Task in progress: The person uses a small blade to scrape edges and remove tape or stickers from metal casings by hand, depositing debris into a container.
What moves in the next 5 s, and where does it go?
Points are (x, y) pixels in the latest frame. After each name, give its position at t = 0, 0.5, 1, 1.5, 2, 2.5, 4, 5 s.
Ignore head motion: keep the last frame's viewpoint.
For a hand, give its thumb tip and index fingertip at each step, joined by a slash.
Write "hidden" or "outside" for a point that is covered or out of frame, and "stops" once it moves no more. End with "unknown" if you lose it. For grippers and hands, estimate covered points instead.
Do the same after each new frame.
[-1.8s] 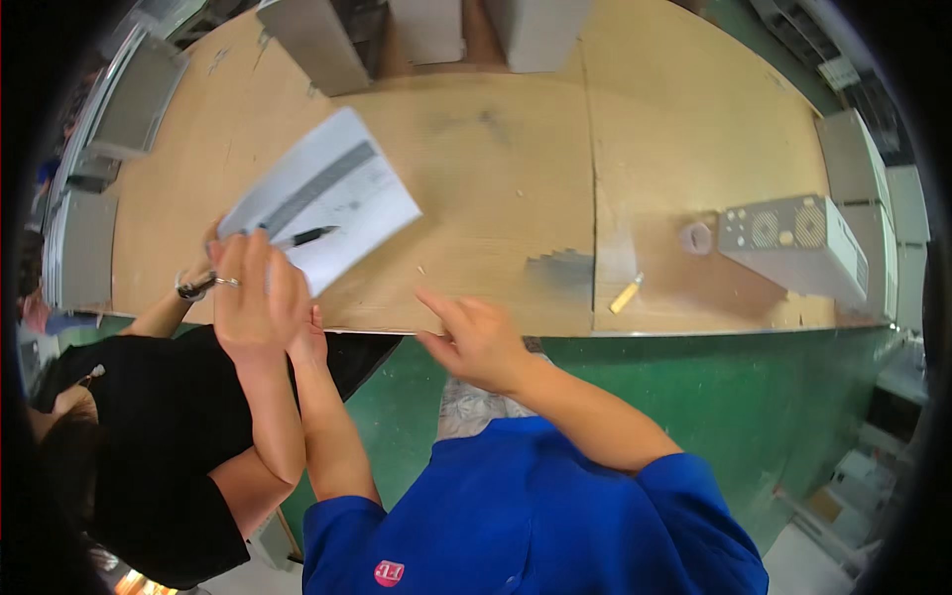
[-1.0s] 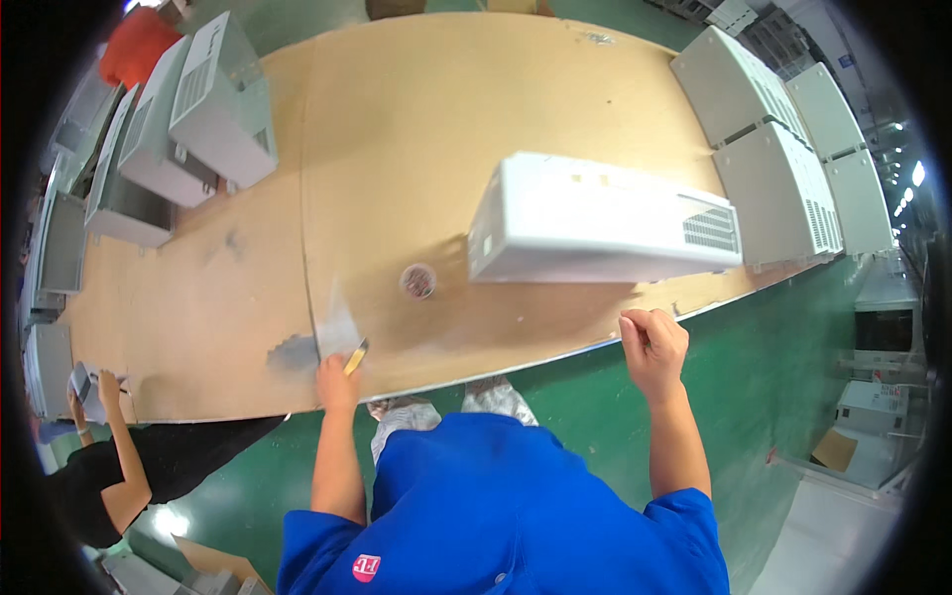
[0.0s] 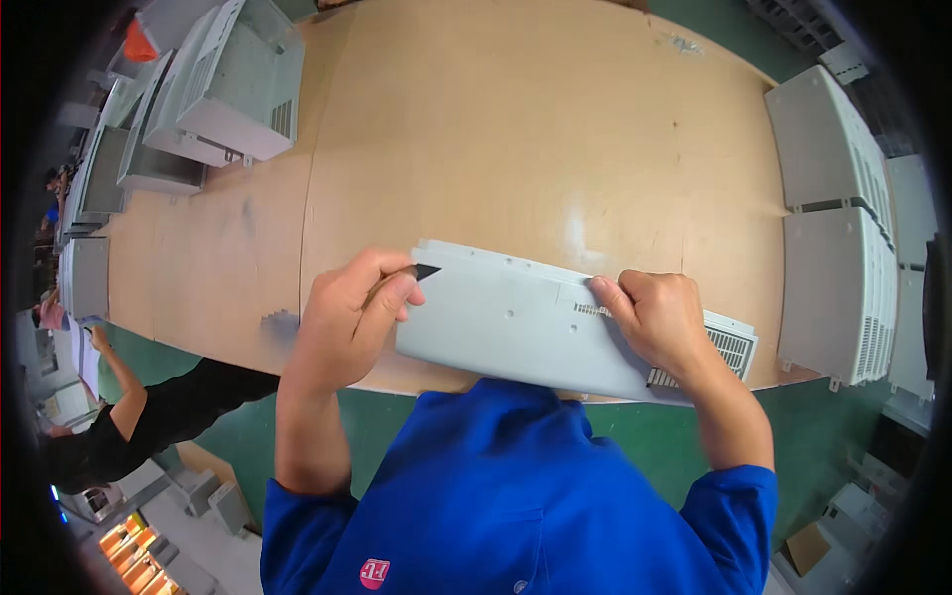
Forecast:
yellow utility knife: (399, 278) (510, 327) (521, 333) (526, 337) (521, 339) hidden (479, 351) (370, 321)
gray vented metal casing: (565, 320) (577, 369) (578, 370) (579, 369) (580, 370) (584, 367) (582, 364) (581, 356)
left hand: (404, 276)/(412, 270) (505, 322)/(499, 324) (507, 325)/(502, 327) (513, 319)/(493, 316) (520, 331)/(503, 332) (533, 342)/(500, 347) (463, 344)/(448, 343) (371, 328)/(390, 334)
right hand: (601, 279)/(632, 302) (599, 325)/(646, 332) (599, 325)/(647, 332) (597, 323)/(649, 333) (599, 326)/(648, 334) (605, 326)/(636, 322) (566, 321)/(548, 302) (515, 356)/(507, 348)

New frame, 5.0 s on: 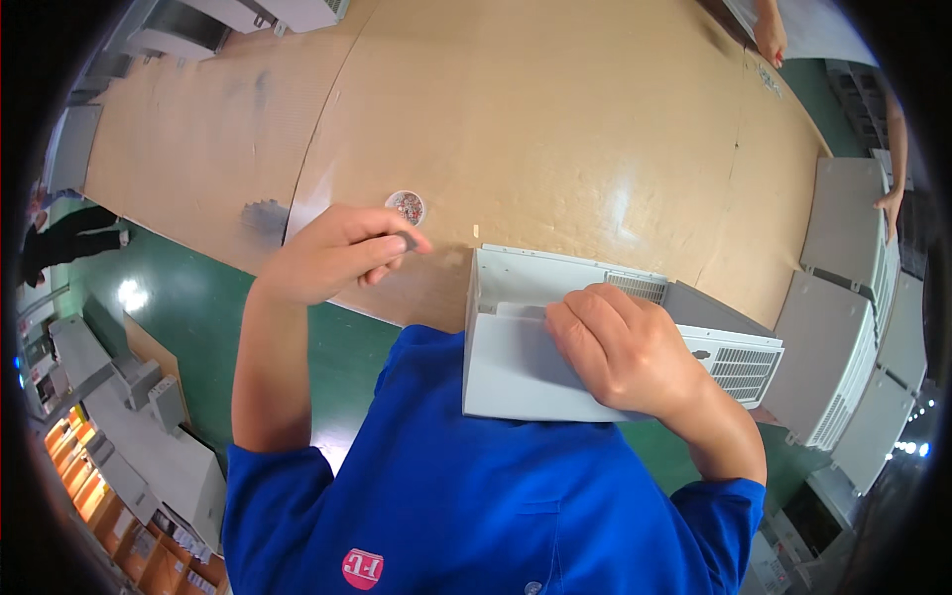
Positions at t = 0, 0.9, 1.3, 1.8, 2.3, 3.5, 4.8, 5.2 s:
yellow utility knife: (402, 242) (318, 346) (337, 326) (389, 335) (472, 300) (390, 203) (425, 277) (472, 321)
gray vented metal casing: (602, 339) (574, 316) (574, 316) (574, 316) (574, 316) (593, 335) (596, 270) (617, 283)
left hand: (406, 253)/(424, 264) (314, 344)/(330, 340) (336, 324)/(349, 322) (401, 330)/(408, 331) (476, 302)/(477, 301) (399, 209)/(392, 211) (446, 279)/(438, 277) (487, 320)/(482, 305)
right hand: (573, 331)/(572, 321) (430, 198)/(433, 203) (429, 198)/(435, 203) (421, 198)/(420, 204) (412, 196)/(407, 199) (683, 406)/(679, 369) (697, 220)/(665, 229) (725, 256)/(709, 242)

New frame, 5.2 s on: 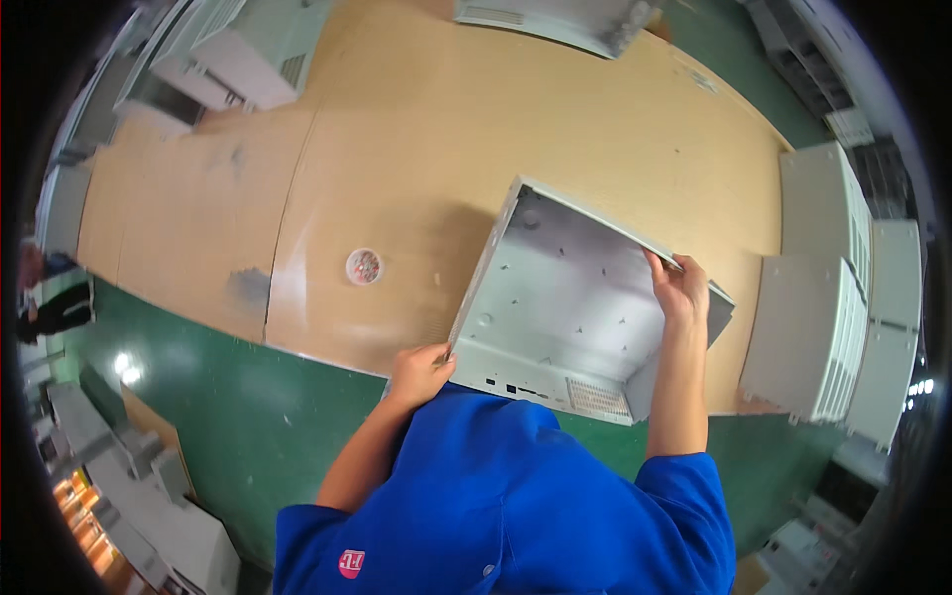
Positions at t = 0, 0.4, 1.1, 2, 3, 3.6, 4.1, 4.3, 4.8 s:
yellow utility knife: (442, 358) (364, 359) (493, 366) (496, 383) (460, 377) (456, 376) (467, 336) (429, 357) (439, 357)
gray vented metal casing: (580, 305) (595, 294) (563, 314) (559, 316) (568, 305) (569, 305) (567, 305) (561, 302) (511, 294)
left hand: (455, 356)/(449, 343) (393, 350)/(387, 337) (497, 369)/(514, 369) (503, 360)/(522, 363) (463, 340)/(484, 344) (464, 341)/(485, 343) (472, 338)/(492, 343) (459, 350)/(466, 337) (450, 347)/(451, 347)
right hand: (676, 254)/(658, 245) (688, 382)/(691, 341) (646, 390)/(643, 351) (645, 395)/(642, 353) (531, 355)/(535, 349) (533, 356)/(535, 351) (496, 330)/(497, 321) (499, 327)/(501, 319) (514, 369)/(494, 362)

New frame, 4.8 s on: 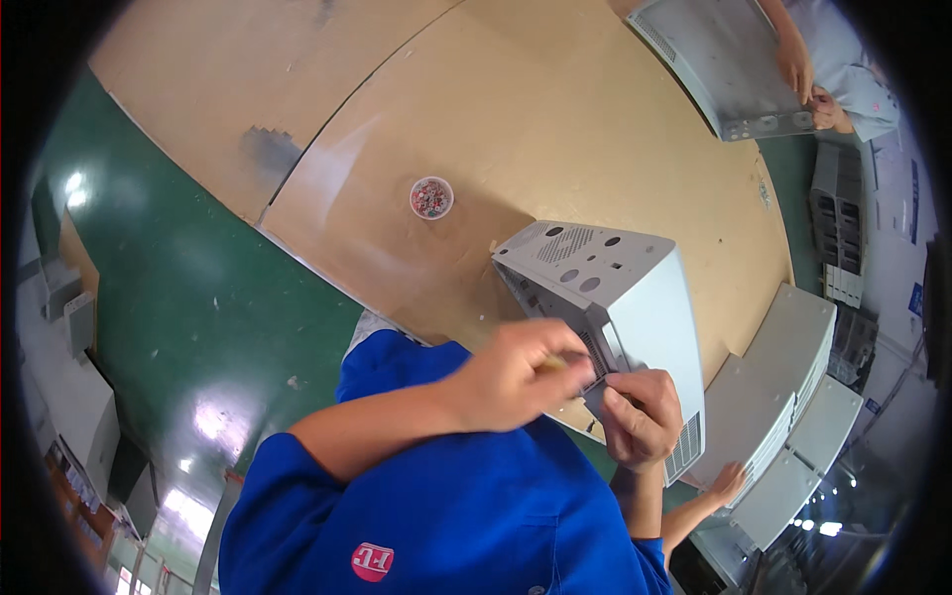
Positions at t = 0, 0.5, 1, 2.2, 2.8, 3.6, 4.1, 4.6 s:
yellow utility knife: (558, 363) (468, 241) (420, 180) (315, 219) (204, 169) (276, 30) hidden (304, 73)
gray vented metal casing: (613, 320) (608, 315) (609, 330) (691, 150) (653, 88) (747, 39) (814, 190) (724, 74)
small plastic debris cup: (431, 198) (431, 198) (436, 190) (367, 199) stops
left hand: (581, 360)/(574, 357) (431, 191)/(424, 192) (421, 189)/(418, 174) (328, 189)/(348, 146) (228, 164)/(254, 107) outside unknown
right hand: (613, 396)/(616, 390) (628, 434)/(619, 418) (684, 420)/(687, 392) unknown

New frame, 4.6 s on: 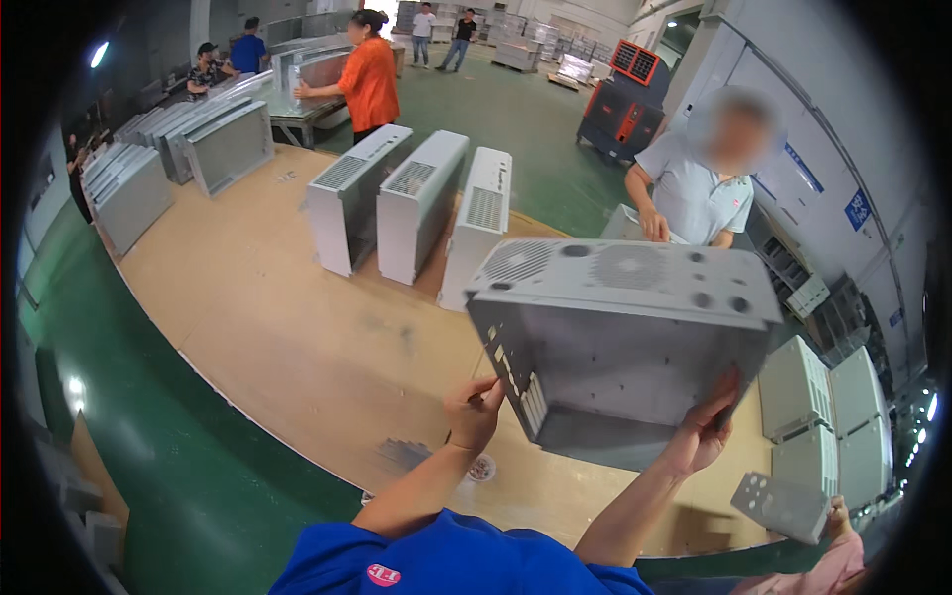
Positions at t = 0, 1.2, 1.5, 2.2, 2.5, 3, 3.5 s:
yellow utility knife: (476, 400) (268, 514) (239, 526) (272, 542) (227, 525) (197, 486) hidden
gray vented metal casing: (617, 342) (200, 377) (188, 421) (179, 417) (175, 334) (190, 255) (260, 205)
left hand: (506, 386)/(501, 381) (235, 496)/(253, 499) (239, 508)/(244, 512) (260, 526)/(270, 528) (226, 515)/(235, 516) (199, 476)/(206, 481) (204, 456)/(211, 461)
right hand: (735, 411)/(736, 376) (249, 285)/(239, 282) (213, 300)/(205, 297) (172, 276)/(166, 281) (182, 307)/(183, 300) (200, 241)/(197, 240) (278, 177)/(273, 176)

